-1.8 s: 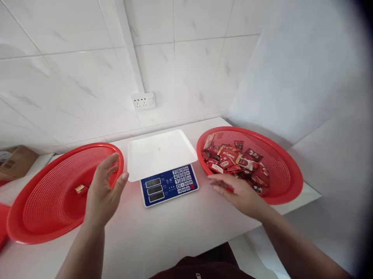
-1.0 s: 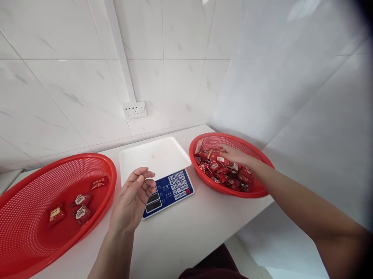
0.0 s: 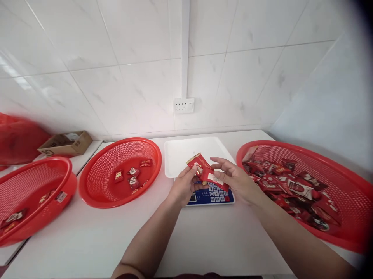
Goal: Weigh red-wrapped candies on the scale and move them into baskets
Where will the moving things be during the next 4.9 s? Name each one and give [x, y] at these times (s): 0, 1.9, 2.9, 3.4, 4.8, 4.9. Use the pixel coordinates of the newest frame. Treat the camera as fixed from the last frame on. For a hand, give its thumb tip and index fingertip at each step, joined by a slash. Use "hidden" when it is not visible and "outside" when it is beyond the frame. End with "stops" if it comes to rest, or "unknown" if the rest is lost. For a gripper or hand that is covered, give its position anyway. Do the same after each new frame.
square red and gold candy packet: [198, 164] [185, 154] stops
small red candy packet with white label: [216, 180] [197, 154] stops
long red candy packet with white label: hidden hidden [277, 164] [228, 194] [191, 167] [191, 167]
red candy with checkered ends: hidden hidden [292, 155] [248, 182] [213, 181] [214, 183]
left hand: [199, 166]/[203, 164] [200, 170]/[199, 164] [202, 170]/[201, 166] [226, 192]/[225, 184] [212, 180]/[204, 179] [214, 180]/[205, 179]
right hand: [213, 170]/[208, 159] [262, 163]/[260, 160] [279, 160]/[281, 152] [239, 185]/[241, 176] [216, 184]/[214, 182] [215, 185]/[214, 182]

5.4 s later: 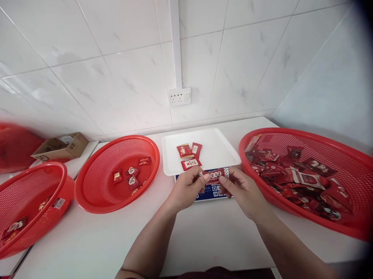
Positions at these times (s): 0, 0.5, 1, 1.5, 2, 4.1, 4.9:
red candy with checkered ends: [214, 175] [207, 159] stops
small orange-red candy: hidden hidden [222, 201] [229, 202] [224, 196] [210, 230] [212, 233]
large red and white snack packet: [307, 179] [307, 179] [307, 179] [312, 173] [317, 168] [330, 202] [330, 202]
left hand: [209, 175]/[204, 184] [187, 161]/[188, 162] [232, 202]/[230, 206] [231, 201]/[227, 196] [226, 194]/[221, 189] [217, 214]/[220, 219] [223, 215]/[224, 216]
right hand: [219, 177]/[218, 180] [208, 165]/[206, 160] [223, 199]/[215, 179] [301, 184]/[285, 162] [308, 170]/[299, 161] unknown

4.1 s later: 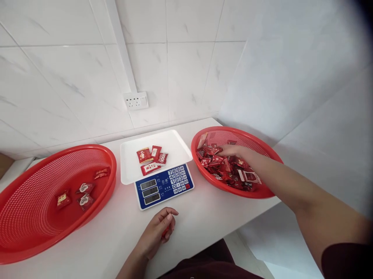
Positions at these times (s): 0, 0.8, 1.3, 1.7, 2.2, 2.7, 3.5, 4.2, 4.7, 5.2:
small orange-red candy: [167, 229] [167, 232] hidden hidden hidden hidden hidden hidden hidden [179, 224]
small dark red and silver candy: hidden hidden [157, 189] [148, 158] [156, 162] stops
shiny red candy with gold print: hidden hidden [179, 218] [185, 225] [179, 216] [172, 216] [151, 201] [147, 167] stops
red candy packet with white logo: hidden hidden [192, 223] [197, 229] [190, 226] [191, 230] [191, 233] [194, 233] [194, 232] [192, 235]
left hand: [173, 212]/[177, 216] [175, 211]/[179, 212] [156, 186]/[157, 186] [151, 157]/[151, 153] [180, 223]/[179, 227] [172, 217]/[172, 225] [153, 201]/[152, 199] [143, 171]/[143, 165] [160, 193]/[162, 191] [182, 231]/[177, 204]

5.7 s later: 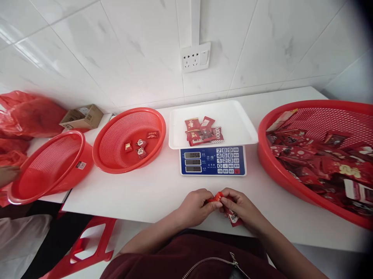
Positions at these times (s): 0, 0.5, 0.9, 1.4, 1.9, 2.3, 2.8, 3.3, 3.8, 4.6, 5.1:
small orange-red candy: [218, 198] [218, 198] [219, 195] [189, 130] [190, 134] [190, 134] [190, 134] [190, 134] [197, 141] [223, 193] [222, 191]
red candy packet with white logo: [233, 216] [231, 220] [229, 214] [232, 210] [228, 206] [220, 194] [217, 192] [215, 194] [217, 196] [230, 214] [228, 210]
left hand: [221, 204]/[215, 209] [219, 202]/[216, 212] [218, 199]/[214, 203] [186, 135]/[187, 133] [203, 165]/[204, 163] [221, 201]/[213, 194] [214, 195]/[214, 191] [191, 139]/[194, 136] [194, 145]/[197, 144] [170, 164]/[169, 157] [115, 148]/[109, 146]
right hand: [219, 197]/[220, 204] [216, 198]/[218, 213] [217, 193]/[218, 206] [219, 189]/[214, 193] [221, 190]/[214, 185] [222, 187]/[216, 174] [220, 188]/[213, 181] [221, 188]/[214, 182] [222, 189]/[214, 183] [219, 194]/[214, 200] [220, 191]/[214, 195]

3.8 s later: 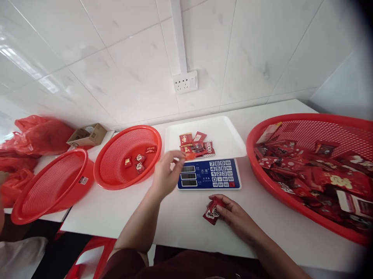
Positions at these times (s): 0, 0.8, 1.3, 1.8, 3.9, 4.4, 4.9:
red plastic basket: [128, 157] [128, 157] [128, 157] [128, 157] hidden [55, 175] [55, 175]
red plastic basket: [53, 185] [53, 185] [50, 185] hidden [111, 172] stops
small orange-red candy: [189, 156] [219, 209] [218, 205] [216, 205] [217, 205] [218, 205] [224, 197]
shiny red candy with gold print: [187, 151] [187, 151] [187, 151] [187, 151] [187, 151] [187, 149] [154, 160]
red candy packet with white logo: [212, 212] [225, 231] [223, 227] [221, 226] [220, 226] [222, 225] [226, 220]
left hand: [184, 160]/[187, 159] [165, 179]/[164, 172] [115, 164]/[110, 162] unknown
right hand: [216, 204]/[209, 198] [213, 210]/[209, 215] [214, 206]/[210, 210] [212, 207]/[208, 210] [212, 208]/[208, 209] [213, 207]/[209, 208] [221, 201]/[216, 199]

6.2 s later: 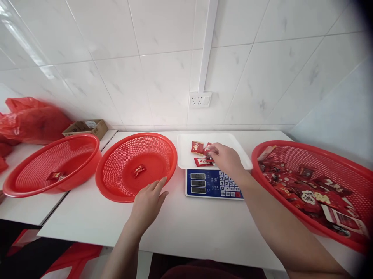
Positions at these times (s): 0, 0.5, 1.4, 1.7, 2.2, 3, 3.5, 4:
square red and gold candy packet: [197, 147] [197, 147] [197, 147] [197, 147] [196, 148] [151, 176] stops
small red candy packet with white label: [208, 146] [208, 146] [208, 146] [208, 146] [208, 146] [208, 146] [207, 149] [201, 151]
long red candy packet with white label: [203, 161] [203, 161] [203, 161] [203, 161] [203, 161] [198, 163] [142, 171] [142, 171]
small dark red and silver candy: [209, 154] [211, 158] [213, 164] [210, 153] [133, 184] stops
left hand: [165, 191]/[166, 178] [168, 192]/[169, 178] [170, 194]/[172, 178] [170, 195]/[173, 181] [174, 197]/[175, 181] [177, 192]/[178, 177] stops
right hand: [212, 152]/[208, 151] [213, 155]/[209, 152] [214, 169]/[206, 163] [205, 156]/[198, 150] [194, 152]/[192, 147] [198, 162]/[193, 159] [204, 152]/[201, 145] [202, 152]/[200, 151]

